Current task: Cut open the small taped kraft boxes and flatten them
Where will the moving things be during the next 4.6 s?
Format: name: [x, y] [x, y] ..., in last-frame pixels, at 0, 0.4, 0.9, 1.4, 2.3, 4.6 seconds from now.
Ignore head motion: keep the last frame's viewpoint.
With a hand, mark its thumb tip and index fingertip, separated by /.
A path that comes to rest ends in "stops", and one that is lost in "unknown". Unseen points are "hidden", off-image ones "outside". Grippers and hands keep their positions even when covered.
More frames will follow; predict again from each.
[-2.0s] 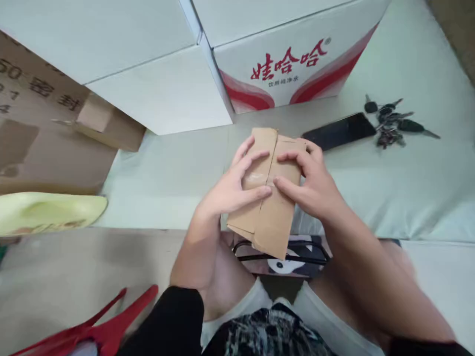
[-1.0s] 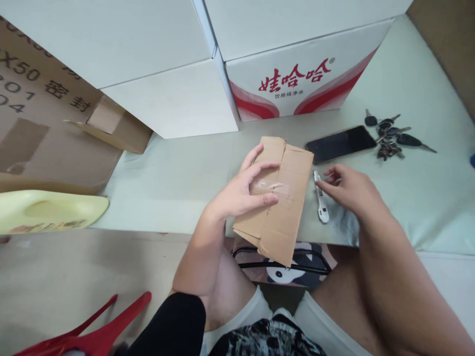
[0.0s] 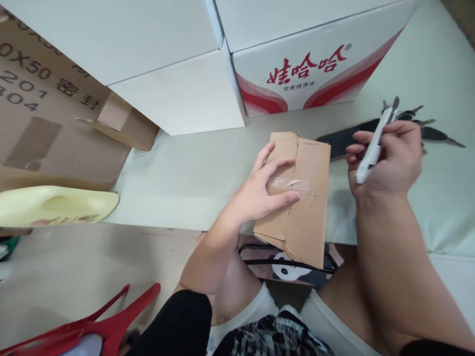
white utility knife: [375, 144] [416, 136] [380, 182] [377, 192] [373, 210] hidden
left hand: [308, 201]/[294, 164] [306, 201]/[295, 164] [307, 200]/[296, 165] [312, 197]/[298, 165] [310, 196]/[299, 166] [286, 179]/[298, 164]
right hand: [375, 143]/[392, 127] [409, 148]/[400, 112] [347, 172]/[329, 162] [329, 182]/[329, 184] [324, 188]/[323, 194] unknown

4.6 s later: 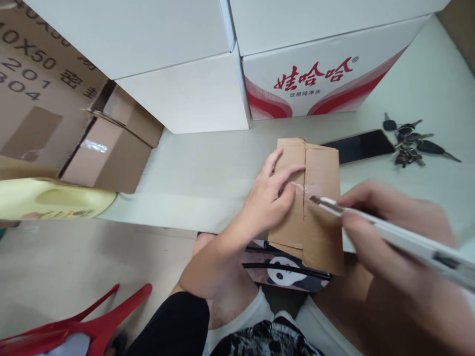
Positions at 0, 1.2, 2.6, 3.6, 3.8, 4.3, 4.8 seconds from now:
small taped kraft box: [307, 205] [297, 203] [303, 206] [325, 198] [318, 189] [303, 184] [304, 190]
left hand: [291, 184]/[303, 169] [296, 199]/[295, 163] [303, 203]/[300, 163] [301, 220]/[304, 180] [309, 231]/[308, 184] [275, 174]/[272, 168] [286, 192]/[274, 168]

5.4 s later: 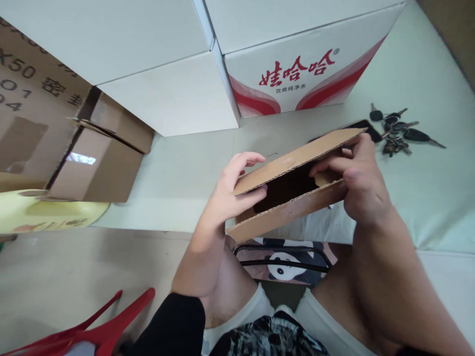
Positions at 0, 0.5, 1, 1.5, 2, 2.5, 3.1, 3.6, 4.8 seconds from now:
small taped kraft box: [291, 188] [290, 186] [291, 183] [281, 175] [278, 178] [284, 175] [297, 169] [271, 131] [266, 134]
left hand: [262, 190]/[265, 167] [259, 189]/[250, 147] [243, 183]/[248, 155] [229, 175]/[239, 161] [223, 173]/[229, 164] [214, 149]/[221, 154] [243, 216]/[234, 135] [226, 174]/[211, 146] [207, 168]/[193, 132]
right hand: [350, 171]/[310, 179] [377, 179]/[316, 181] [389, 169]/[340, 176] [309, 200]/[330, 131] [314, 212]/[330, 132] [328, 205]/[335, 132] [346, 177]/[346, 125] [338, 150]/[332, 146] [337, 152]/[327, 141]

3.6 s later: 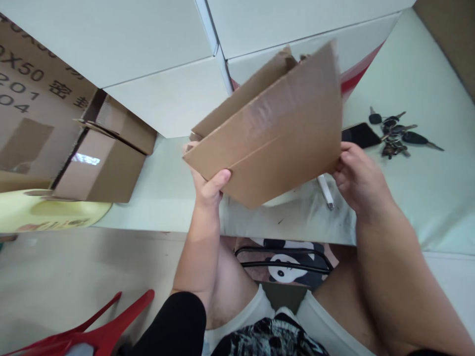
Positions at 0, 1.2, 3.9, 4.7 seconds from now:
small taped kraft box: [273, 133] [268, 136] [262, 179] [297, 131]
left hand: [229, 175]/[214, 148] [211, 168]/[197, 134] [205, 156]/[215, 145] [228, 153]/[231, 156]
right hand: [338, 152]/[332, 148] [337, 153]/[327, 143] [318, 161]/[327, 149] [348, 149]/[353, 146]

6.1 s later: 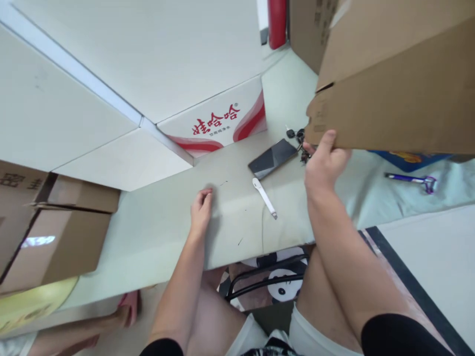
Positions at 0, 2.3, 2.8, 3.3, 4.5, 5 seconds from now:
small taped kraft box: [397, 84] hidden [265, 67] [271, 109] stops
right hand: [328, 127]/[321, 130] [276, 148]/[272, 144] [274, 149]/[271, 145] [267, 152]/[263, 149] [225, 217]/[225, 214] [90, 233]/[77, 238]

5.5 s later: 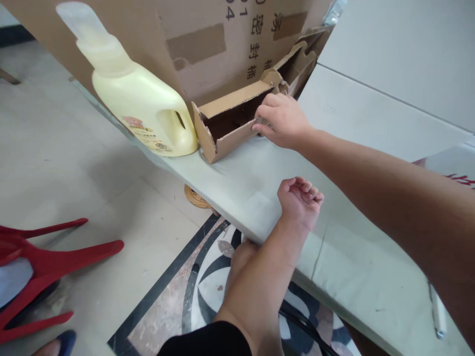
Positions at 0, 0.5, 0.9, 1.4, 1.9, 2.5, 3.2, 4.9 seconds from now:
narrow open kraft box: [236, 121] [268, 151] [413, 209] outside outside outside outside outside
left hand: [297, 180]/[299, 184] [350, 207]/[347, 213] [386, 246]/[385, 252] [358, 213]/[358, 224] [386, 211]/[382, 218] [394, 210]/[385, 217] outside/[457, 248] outside
right hand: [252, 128]/[253, 121] [294, 165]/[296, 164] [443, 236]/[438, 233] outside outside outside outside unknown

